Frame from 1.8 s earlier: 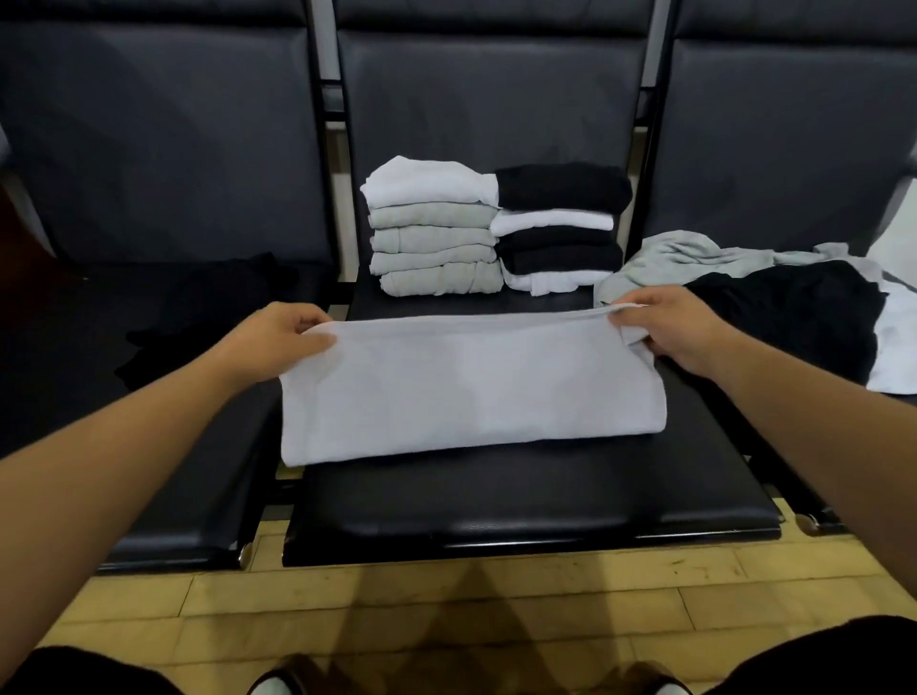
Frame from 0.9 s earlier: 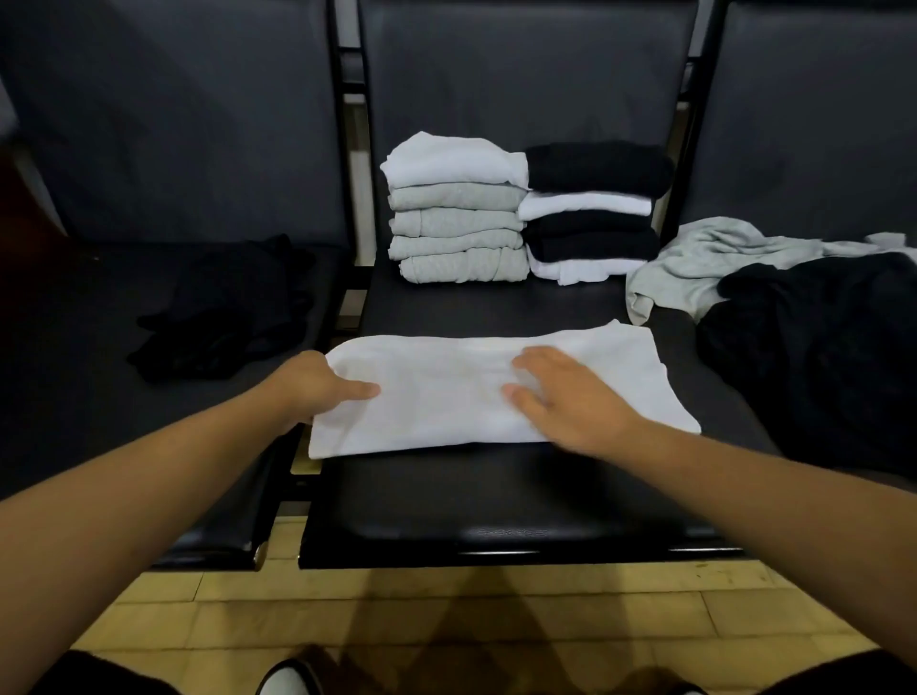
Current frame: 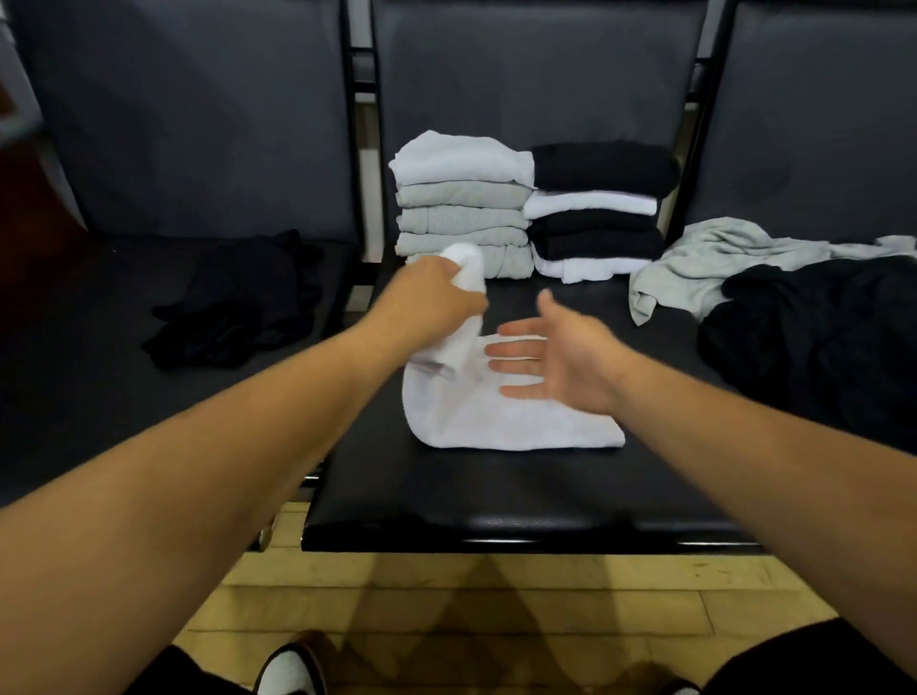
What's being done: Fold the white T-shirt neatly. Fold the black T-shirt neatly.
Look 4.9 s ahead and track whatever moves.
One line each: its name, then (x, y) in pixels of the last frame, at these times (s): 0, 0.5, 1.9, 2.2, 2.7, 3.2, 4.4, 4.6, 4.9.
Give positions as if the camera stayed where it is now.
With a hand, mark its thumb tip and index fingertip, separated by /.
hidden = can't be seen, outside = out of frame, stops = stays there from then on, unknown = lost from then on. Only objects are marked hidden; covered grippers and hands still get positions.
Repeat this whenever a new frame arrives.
white T-shirt: (473, 394) (532, 394) (497, 379) (488, 349) (471, 245) (559, 218) (432, 279) stops
black T-shirt: (236, 301) (236, 301) (236, 301) (236, 301) (236, 301) (236, 301) (236, 301) (252, 308) (255, 275)
left hand: (489, 296)/(467, 299) (489, 367)/(471, 355) (486, 328)/(481, 349) (491, 305)/(499, 329) (458, 226)/(463, 227) (504, 226)/(495, 224) (242, 319)/(217, 302) (229, 293)/(235, 298) (186, 177)/(202, 183)
right hand: (537, 293)/(498, 340) (570, 352)/(567, 358) (504, 357)/(494, 362) (488, 327)/(469, 340) (501, 287)/(487, 287) (594, 218)/(600, 228) (301, 325)/(308, 299) (279, 338)/(280, 295) (303, 231)/(288, 240)

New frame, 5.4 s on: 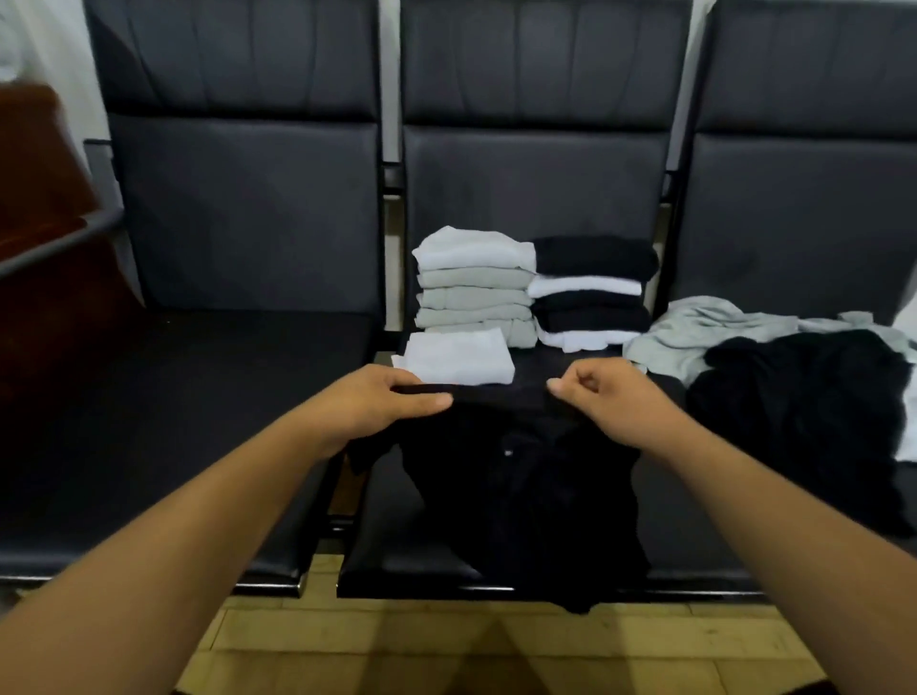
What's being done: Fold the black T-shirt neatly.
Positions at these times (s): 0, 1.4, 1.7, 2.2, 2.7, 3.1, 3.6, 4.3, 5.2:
black T-shirt: (516, 480) (550, 432) (543, 451) (550, 351) (626, 148) (596, 436) (553, 478) (551, 475) (529, 395)
left hand: (457, 394)/(447, 408) (498, 341)/(474, 364) (434, 412)/(440, 417) (404, 285)/(384, 277) outside (479, 448)/(461, 444) (484, 363)/(445, 351) (473, 326)/(480, 326) (359, 203)/(362, 202)
right hand: (548, 380)/(575, 408) (635, 327)/(614, 310) (686, 346)/(670, 361) (812, 203)/(796, 190) outside (748, 386)/(743, 382) (671, 394)/(692, 407) (700, 364)/(695, 370) (726, 223)/(722, 225)

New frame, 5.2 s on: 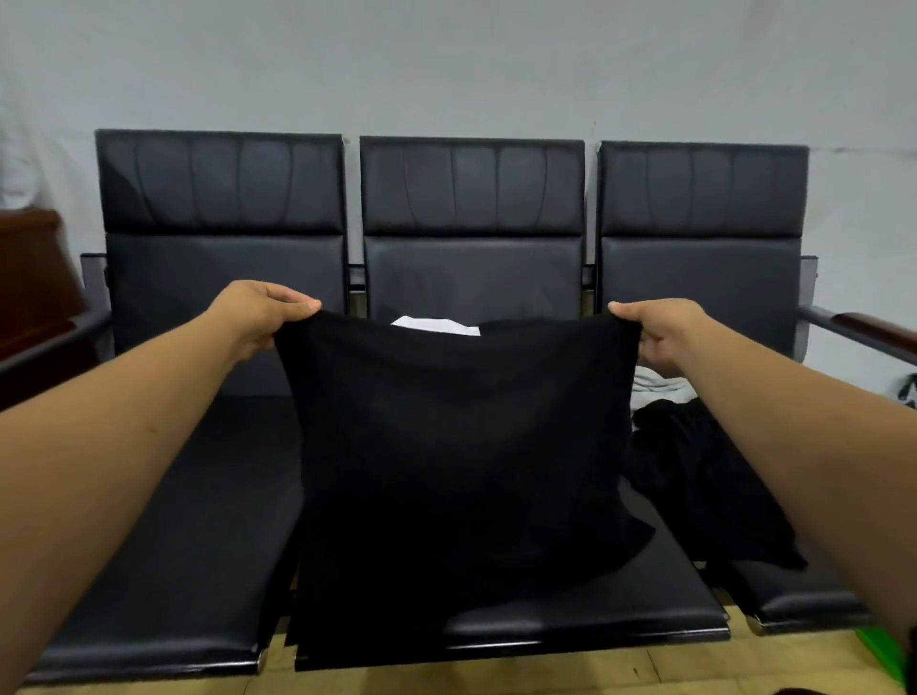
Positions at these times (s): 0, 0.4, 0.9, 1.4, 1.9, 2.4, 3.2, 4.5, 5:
black T-shirt: (466, 459) (475, 368) (473, 420) (483, 512) (481, 510) (475, 514) (457, 524) (483, 537) (478, 531)
left hand: (320, 311)/(321, 311) (308, 249)/(311, 236) (298, 345)/(295, 344) (328, 459)/(315, 453) (340, 450)/(346, 452) (378, 485)/(349, 494) (389, 445)/(378, 454) (447, 501)/(434, 496) (446, 473)/(443, 482)
right hand: (605, 313)/(602, 315) (639, 270)/(632, 247) (643, 357)/(653, 353) (639, 457)/(653, 454) (596, 446)/(598, 446) (492, 492)/(501, 476) (433, 515)/(436, 499) (498, 478)/(501, 506) (475, 490)/(461, 501)

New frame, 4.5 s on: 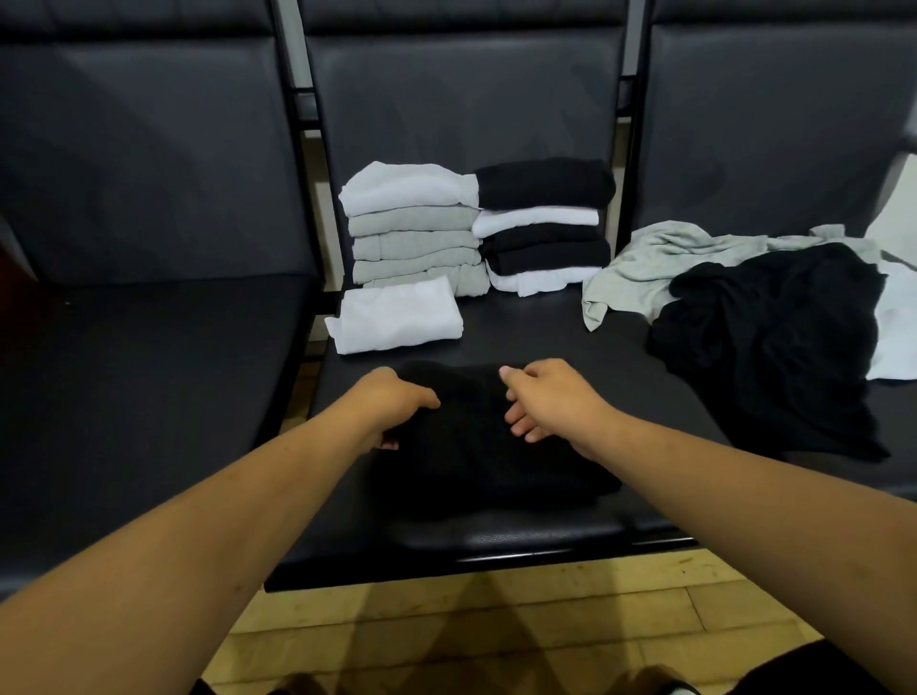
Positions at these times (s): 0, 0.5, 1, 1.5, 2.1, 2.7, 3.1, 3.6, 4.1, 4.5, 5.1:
black T-shirt: (484, 437) (478, 431) (450, 394) (399, 320) (387, 290) (437, 292) stops
black T-shirt: (774, 344) (774, 344) (774, 344) (774, 344) (774, 344) (774, 344) (782, 329) (810, 332) outside (909, 193) (528, 314)
left hand: (439, 398)/(422, 394) (434, 365)/(432, 376) (455, 345)/(468, 370) (374, 276)/(404, 280) (349, 296)/(329, 279) (408, 289)/(411, 288) (687, 300)/(684, 309) (740, 319)/(738, 323) (859, 173)/(870, 172) outside (454, 85)/(477, 115)
right hand: (502, 369)/(506, 401) (473, 385)/(456, 397) (454, 361)/(427, 377) (443, 334)/(425, 333) (423, 258)/(437, 250) (537, 302)/(541, 309) (815, 308)/(852, 295) (878, 275)/(876, 291) outside (811, 47)/(774, 69) (654, 93)/(729, 97)

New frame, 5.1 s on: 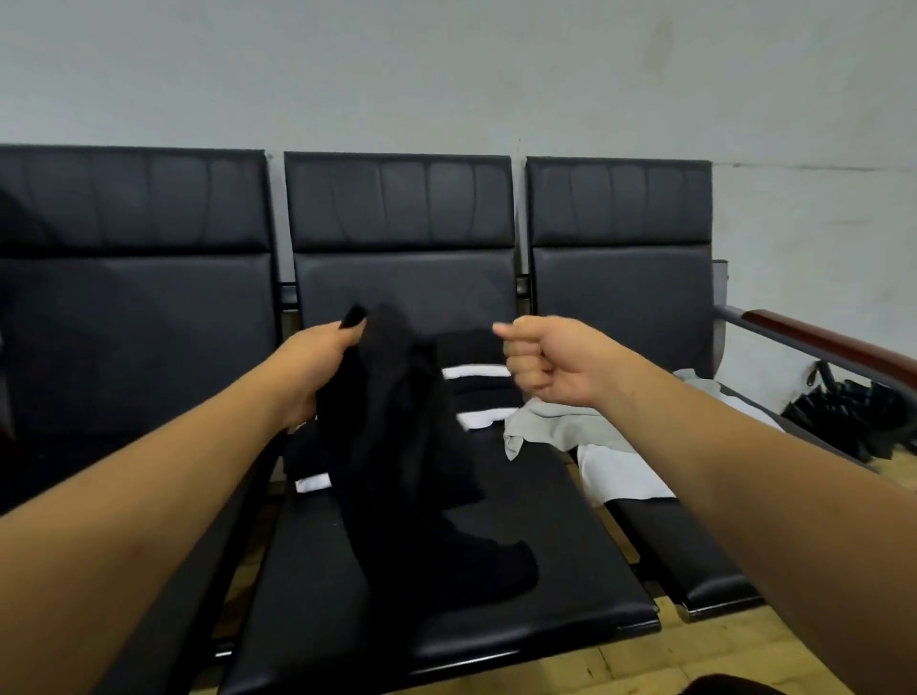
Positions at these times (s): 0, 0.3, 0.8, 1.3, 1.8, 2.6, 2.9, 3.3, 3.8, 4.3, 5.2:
black T-shirt: (404, 459) (404, 495) (412, 488) (414, 511) (403, 499) (412, 499) (406, 463) (428, 334) (416, 416) (441, 451) (340, 324)
left hand: (385, 327)/(399, 340) (438, 361)/(448, 374) (409, 366)/(416, 384) (433, 392)/(438, 412) (421, 406)/(413, 421) (372, 360)/(396, 357) (343, 336)/(353, 333) (325, 155)/(322, 148) (282, 244)/(292, 251) (248, 359)/(266, 363) (284, 184)/(304, 184)
right hand: (494, 329)/(526, 336) (424, 419)/(426, 407) (478, 382)/(504, 404) (445, 452)/(439, 432) (480, 392)/(485, 394) (455, 381)/(443, 386) (480, 309)/(490, 329) (483, 281)/(488, 270) (520, 331)/(519, 325) (506, 368)/(514, 374) (484, 302)/(493, 280)

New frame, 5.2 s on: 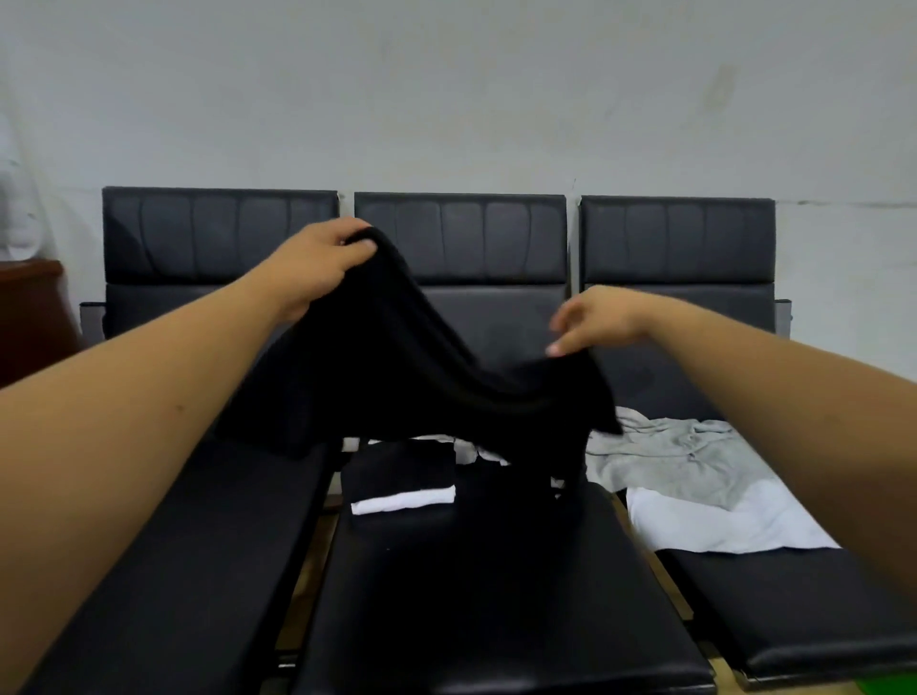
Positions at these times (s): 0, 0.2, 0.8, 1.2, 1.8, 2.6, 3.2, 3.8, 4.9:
black T-shirt: (415, 373) (433, 430) (488, 470) (491, 413) (461, 486) (485, 615) (484, 606) (486, 572) (442, 432)
left hand: (373, 245)/(389, 243) (451, 313)/(450, 317) (342, 419)/(359, 419) (336, 277)/(353, 260) (350, 411)/(366, 414) (415, 541)/(399, 551) (416, 529)/(431, 549) (392, 451)/(401, 445) (348, 306)/(357, 281)
right hand: (546, 352)/(554, 329) (431, 364)/(432, 333) (561, 367)/(571, 382) (569, 312)/(594, 312) (588, 422)/(598, 404) (508, 524)/(536, 497) (538, 509)/(528, 546) (569, 449)/(556, 452) (547, 357)/(534, 378)

